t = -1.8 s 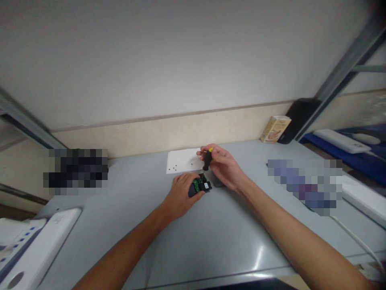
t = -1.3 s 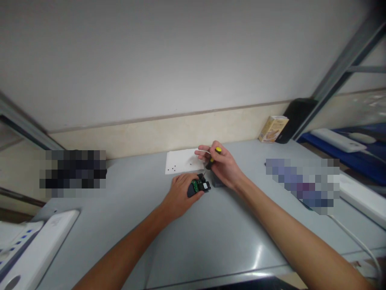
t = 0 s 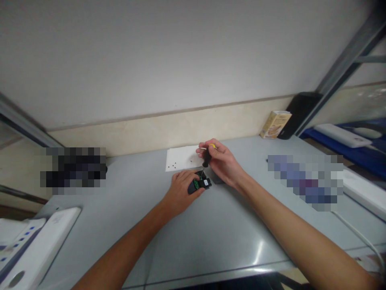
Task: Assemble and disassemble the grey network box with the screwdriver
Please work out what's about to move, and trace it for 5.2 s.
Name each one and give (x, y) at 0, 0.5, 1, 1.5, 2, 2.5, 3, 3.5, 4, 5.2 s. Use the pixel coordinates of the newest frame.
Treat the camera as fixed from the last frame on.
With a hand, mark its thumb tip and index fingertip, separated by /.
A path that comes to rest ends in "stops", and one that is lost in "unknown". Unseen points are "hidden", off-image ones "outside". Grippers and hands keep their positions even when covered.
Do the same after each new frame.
black and yellow screwdriver: (208, 158) (212, 157) (210, 159) (211, 158) (212, 157) (215, 156) (213, 156) (212, 153) (207, 154) (209, 148)
left hand: (202, 189)/(200, 182) (201, 189)/(199, 180) (202, 189)/(199, 182) (202, 189)/(200, 181) (202, 189)/(200, 178) (202, 189)/(200, 180) (201, 189)/(200, 181) (202, 189)/(201, 181) (201, 189)/(200, 179) (179, 169)/(182, 169)
right hand: (209, 145)/(208, 146) (210, 144)/(214, 149) (210, 144)/(211, 150) (210, 145)/(214, 149) (209, 148)/(214, 153) (212, 142)/(214, 151) (215, 140)/(211, 147) (218, 136)/(209, 143) (210, 142)/(202, 144) (210, 142)/(210, 143)

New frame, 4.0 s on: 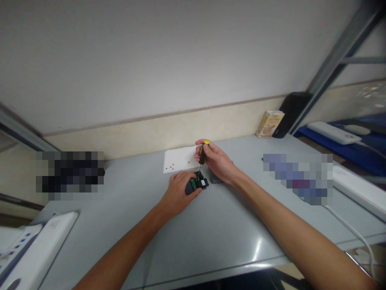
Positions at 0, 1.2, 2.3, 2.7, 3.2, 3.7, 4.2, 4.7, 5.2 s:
small silver screw: (189, 162) (187, 161) (181, 168) (182, 168) (182, 175) (186, 177) stops
left hand: (199, 189)/(198, 179) (176, 170)/(179, 170) (182, 171)/(182, 169) (182, 171)/(183, 171) (174, 166)/(181, 169) (180, 169)/(184, 178) stops
right hand: (205, 142)/(197, 144) (206, 142)/(206, 142) (206, 141)/(205, 144) (206, 142)/(205, 144) (202, 146)/(201, 147) (200, 148)/(200, 150) stops

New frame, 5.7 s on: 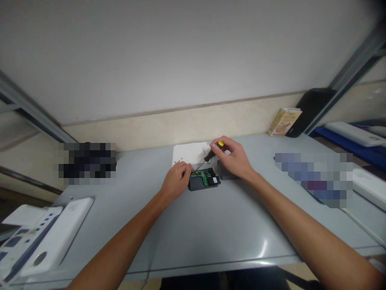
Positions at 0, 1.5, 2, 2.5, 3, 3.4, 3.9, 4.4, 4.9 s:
black and yellow screwdriver: (212, 153) (202, 150) (200, 151) (202, 153) (202, 151) (204, 151) (203, 150) (205, 151) (208, 151)
right hand: (211, 146)/(211, 148) (209, 133)/(199, 138) (206, 134)/(195, 141) (208, 133)/(197, 146) (208, 134)/(199, 140) (211, 133)/(199, 141) (210, 134)/(199, 139) (210, 134)/(199, 141) (211, 136)/(208, 147)

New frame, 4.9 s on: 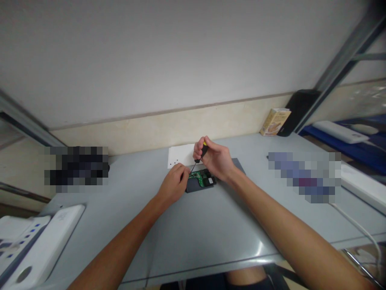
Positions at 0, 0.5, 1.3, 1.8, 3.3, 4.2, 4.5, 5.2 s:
black and yellow screwdriver: (202, 151) (200, 150) (200, 150) (235, 154) (210, 170) (209, 142) (199, 151) (203, 150)
grey network box cover: (237, 166) (237, 166) (237, 166) (230, 169) (202, 177) (206, 174) (199, 168) (199, 169)
left hand: (187, 169)/(191, 177) (188, 169)/(191, 176) (187, 169)/(191, 176) (198, 188)/(200, 173) (199, 192)/(198, 163) (197, 181)/(199, 174) (186, 168)/(188, 179) (174, 162)/(175, 156)
right hand: (205, 137)/(203, 147) (206, 133)/(196, 139) (205, 134)/(193, 135) (227, 174)/(216, 155) (206, 190)/(191, 171) (209, 138)/(207, 141) (197, 152)/(195, 150) (202, 144)/(200, 149)

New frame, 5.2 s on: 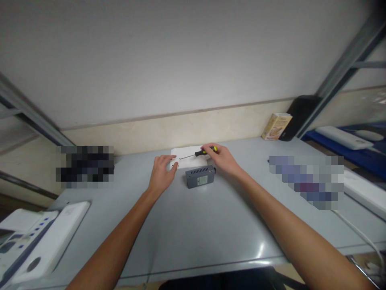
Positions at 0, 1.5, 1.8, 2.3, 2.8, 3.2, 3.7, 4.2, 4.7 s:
black and yellow screwdriver: (204, 152) (207, 144) (208, 144) (208, 145) (210, 144) (210, 144) (211, 142) stops
left hand: (176, 163)/(177, 157) (182, 163)/(180, 164) (180, 162)/(181, 163) (183, 164)/(183, 164) (183, 164)/(183, 165) (184, 164)/(183, 164) (183, 163)/(182, 165) (182, 163)/(182, 159) (182, 163)/(182, 163)
right hand: (204, 146)/(201, 151) (208, 140)/(208, 139) (210, 139)/(210, 138) (210, 140)/(209, 139) (211, 138)/(211, 138) (212, 138)/(212, 138) (213, 136)/(214, 136) stops

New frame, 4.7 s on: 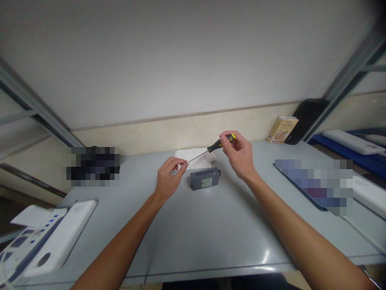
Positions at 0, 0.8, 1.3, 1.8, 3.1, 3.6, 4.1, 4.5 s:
black and yellow screwdriver: (218, 144) (215, 146) (216, 146) (241, 143) (235, 145) (230, 143) (204, 153) (206, 151)
small black screw: (187, 163) (188, 164) (189, 164) (219, 169) (217, 169) hidden hidden hidden
left hand: (186, 164)/(187, 164) (186, 167)/(188, 166) (188, 168)/(190, 162) (201, 182)/(204, 171) (201, 182)/(208, 173) (202, 184)/(208, 174) (169, 157)/(171, 155) (178, 164)/(179, 160)
right hand: (221, 137)/(220, 138) (217, 140)/(217, 140) (217, 140)/(217, 140) (242, 129)/(242, 136) (235, 133)/(234, 137) (233, 129)/(228, 137) (208, 146)/(205, 151) (211, 144)/(207, 148)

